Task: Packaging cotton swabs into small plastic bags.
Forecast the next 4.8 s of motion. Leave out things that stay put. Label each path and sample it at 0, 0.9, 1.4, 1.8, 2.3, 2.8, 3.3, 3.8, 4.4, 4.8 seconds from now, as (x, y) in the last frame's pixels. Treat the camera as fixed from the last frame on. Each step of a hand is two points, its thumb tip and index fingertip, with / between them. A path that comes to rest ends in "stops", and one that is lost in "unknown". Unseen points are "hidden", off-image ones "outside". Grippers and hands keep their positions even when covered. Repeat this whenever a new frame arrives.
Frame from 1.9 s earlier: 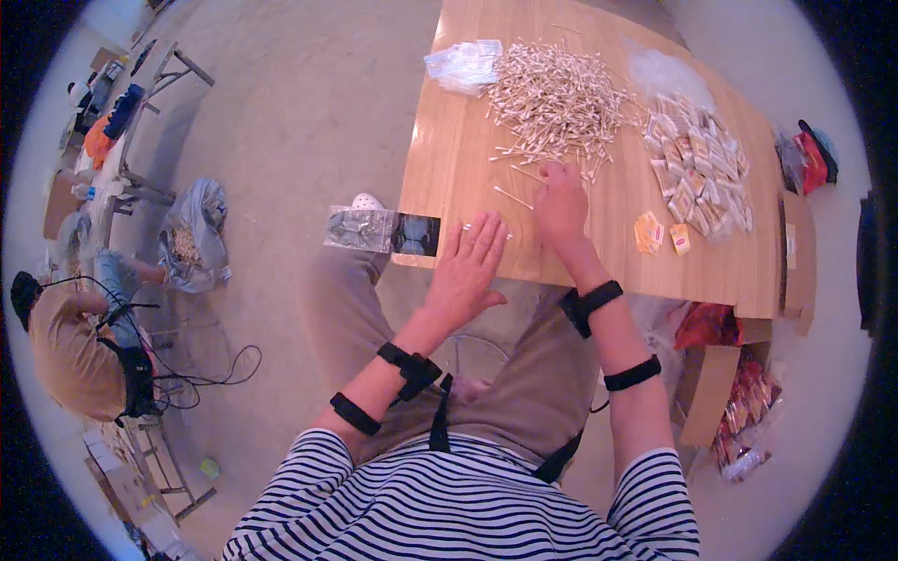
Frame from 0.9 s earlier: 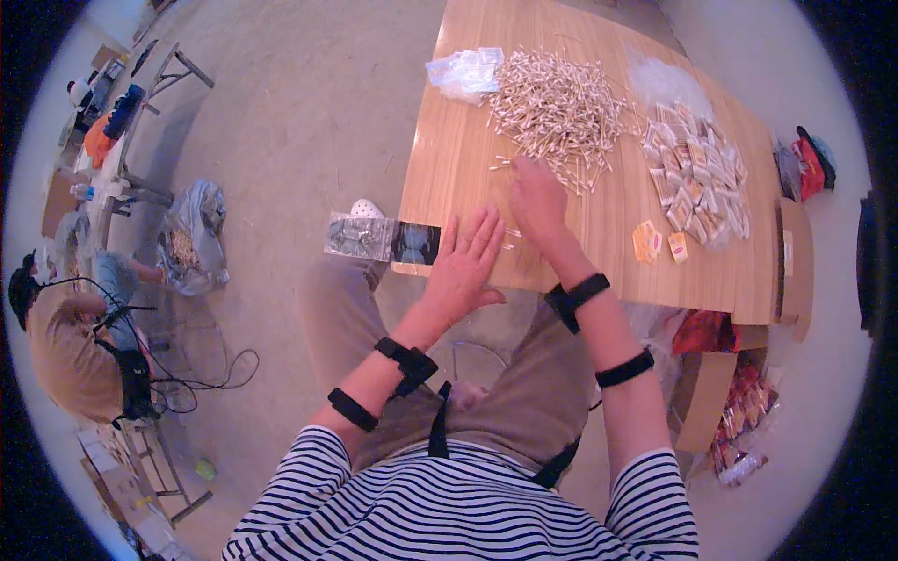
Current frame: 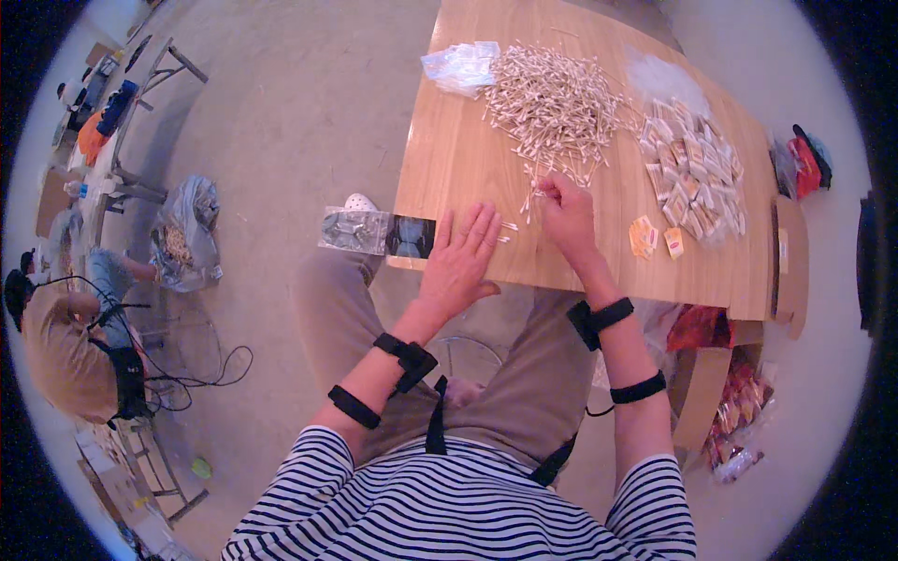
right hand: (545, 196)/(543, 191) (529, 204)/(531, 202) (556, 176)/(558, 180) (534, 201)/(532, 197) (519, 214)/(516, 209) (546, 196)/(550, 194) (538, 204)/(540, 201) (541, 200)/(542, 200) stops

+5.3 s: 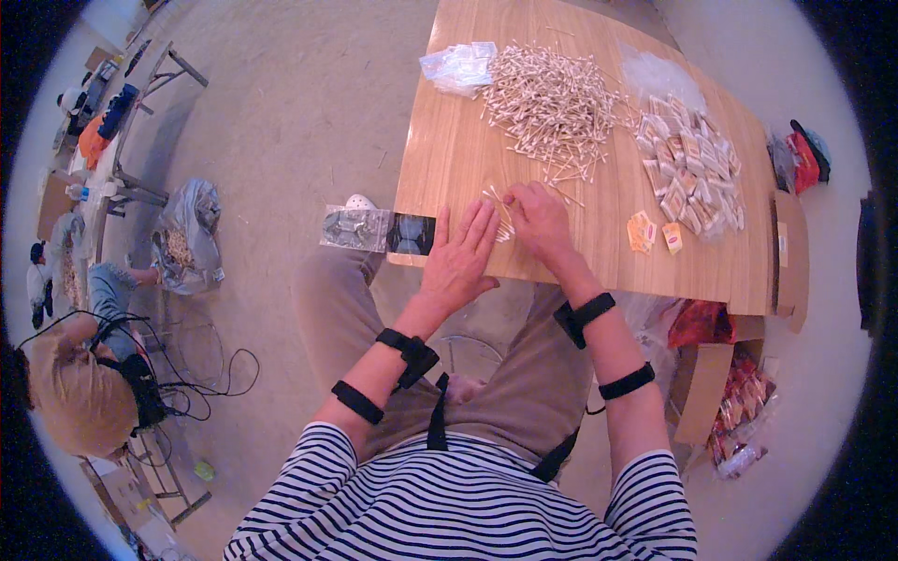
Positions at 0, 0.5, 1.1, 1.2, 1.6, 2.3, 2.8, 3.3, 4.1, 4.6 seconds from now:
right hand: (517, 207)/(512, 200) (510, 208)/(495, 192) (507, 208)/(492, 192) (507, 211)/(490, 194) (515, 207)/(509, 193) (557, 204)/(558, 200) (534, 208)/(535, 204) (545, 185)/(553, 185) (548, 193)/(547, 187) (515, 211)/(514, 204)

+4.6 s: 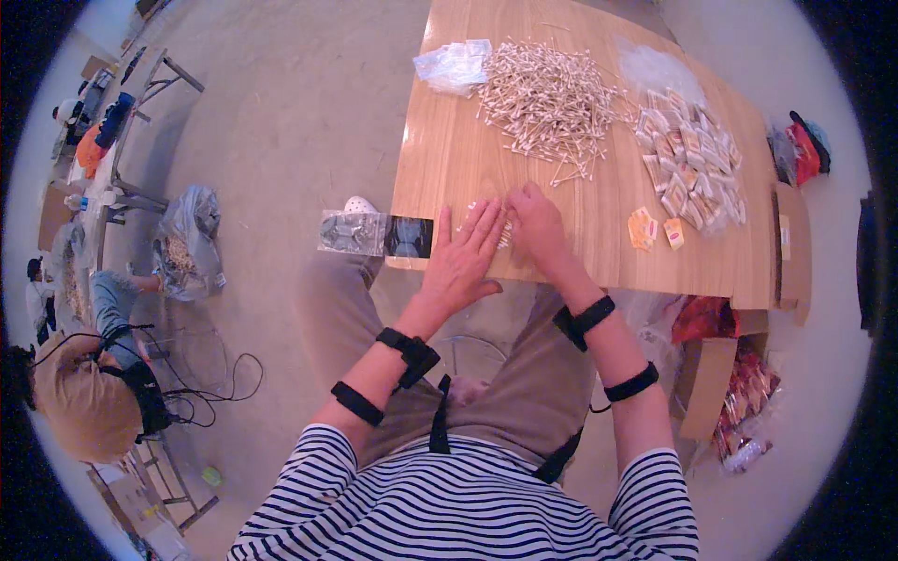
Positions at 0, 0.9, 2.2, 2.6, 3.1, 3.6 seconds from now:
small bunch of cotton swabs: (490, 224) (490, 229) (493, 231) (494, 227) (489, 236) (485, 245)
left hand: (496, 292)/(502, 213) (493, 289)/(500, 216) (494, 290)/(499, 218) (493, 283)/(500, 215) (490, 293)/(494, 225) (487, 299)/(492, 230)
right hand: (514, 210)/(513, 203) (574, 183)/(572, 173) (549, 171)/(555, 158) (582, 206)/(593, 189) (616, 133)/(628, 112) (610, 106)/(622, 122)

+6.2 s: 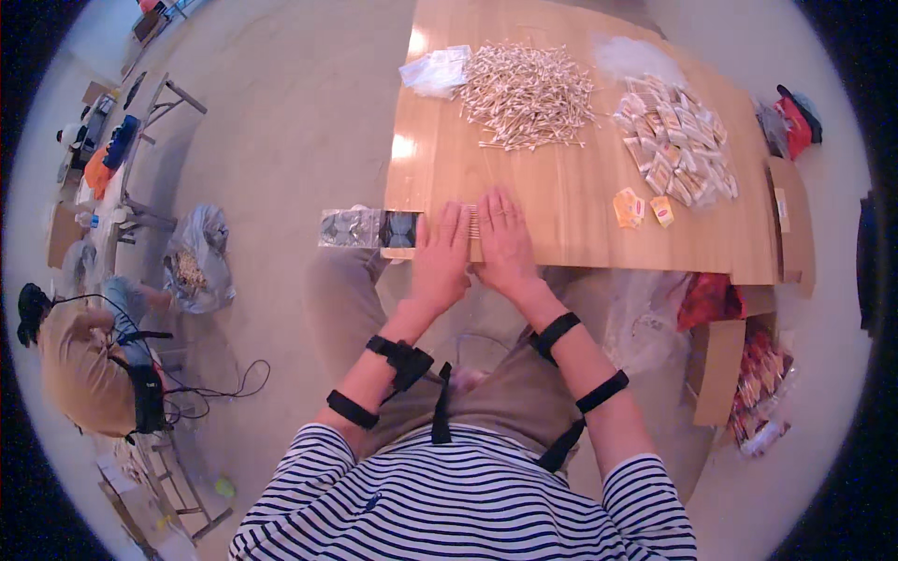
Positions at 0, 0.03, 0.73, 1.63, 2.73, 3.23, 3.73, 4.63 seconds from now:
small bunch of cotton swabs: (470, 223) (469, 223) (468, 221) (462, 224) (459, 224) (458, 224) (458, 225) (449, 226)
left hand: (462, 269)/(465, 212) (458, 273)/(459, 212) (443, 290)/(435, 230) (454, 285)/(446, 231) (459, 283)/(451, 226) (455, 278)/(447, 224) (453, 273)/(447, 218) (453, 289)/(436, 220)

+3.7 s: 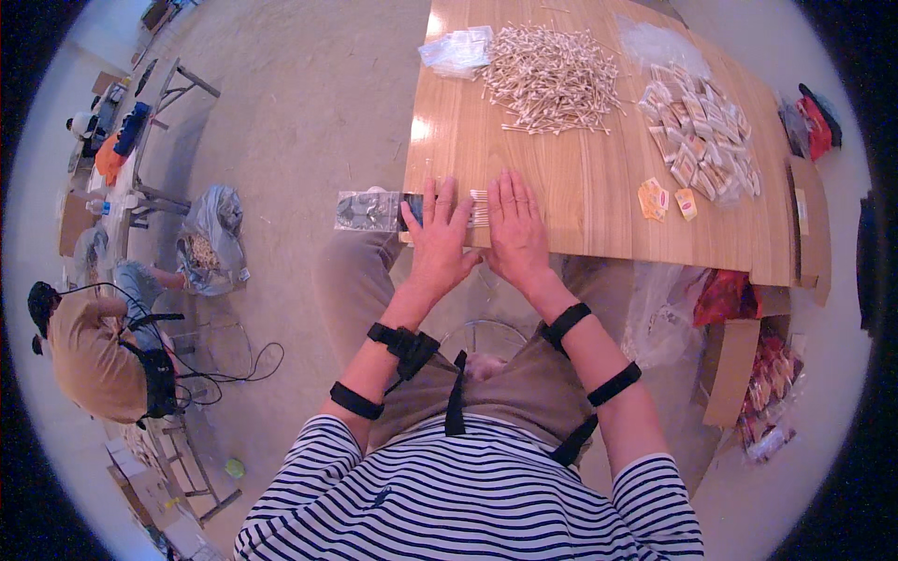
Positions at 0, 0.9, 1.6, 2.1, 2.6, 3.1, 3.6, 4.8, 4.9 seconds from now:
right hand: (489, 240)/(496, 183) (489, 243)/(498, 183) (485, 238)/(491, 185) (500, 244)/(523, 185) (500, 256)/(515, 192) (493, 248)/(496, 189) (488, 243)/(491, 191) (532, 227)/(544, 183) (594, 202)/(620, 184)

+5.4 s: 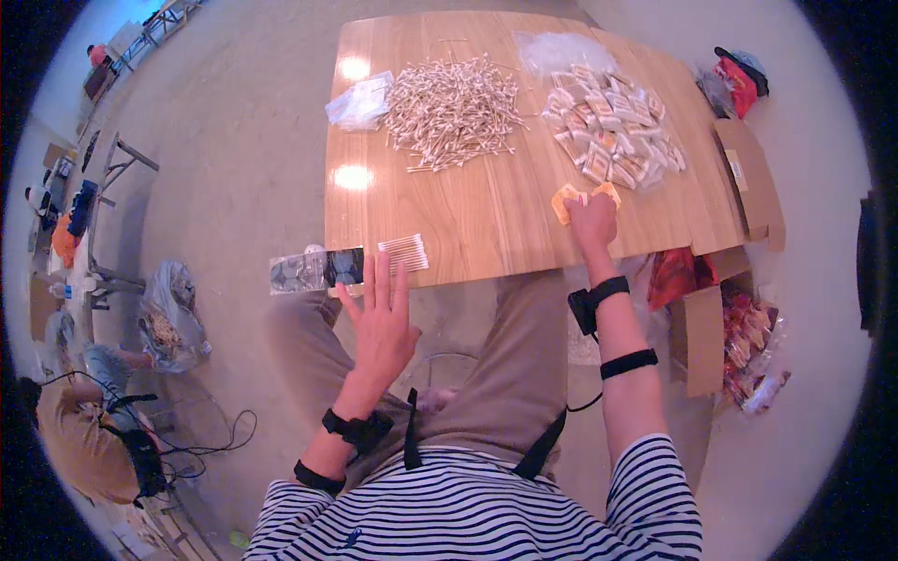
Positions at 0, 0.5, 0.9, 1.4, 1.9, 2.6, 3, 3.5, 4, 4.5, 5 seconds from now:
orange and white label card: (605, 195) (590, 196) (435, 280) (401, 286) (406, 253) (395, 255) (400, 253) (396, 255) (398, 255) (397, 259) (405, 255)
left hand: (413, 332)/(402, 264) (421, 334)/(408, 273) (423, 290)/(414, 272) (400, 282)/(392, 269) (385, 274)/(378, 261) (385, 295)/(374, 280) (405, 303)/(403, 263) (413, 305)/(391, 249) (415, 308)/(393, 244) (414, 303)/(395, 244) (326, 278)/(279, 238)
right hand: (568, 202)/(590, 204) (578, 196)/(591, 199) (438, 284)/(448, 276) (418, 276)/(425, 277) (424, 245)/(434, 250) (416, 285)/(416, 235) (423, 298)/(409, 233) (423, 293)/(409, 232) (412, 299)/(410, 234) (416, 295)/(409, 234) (426, 291)/(417, 235)

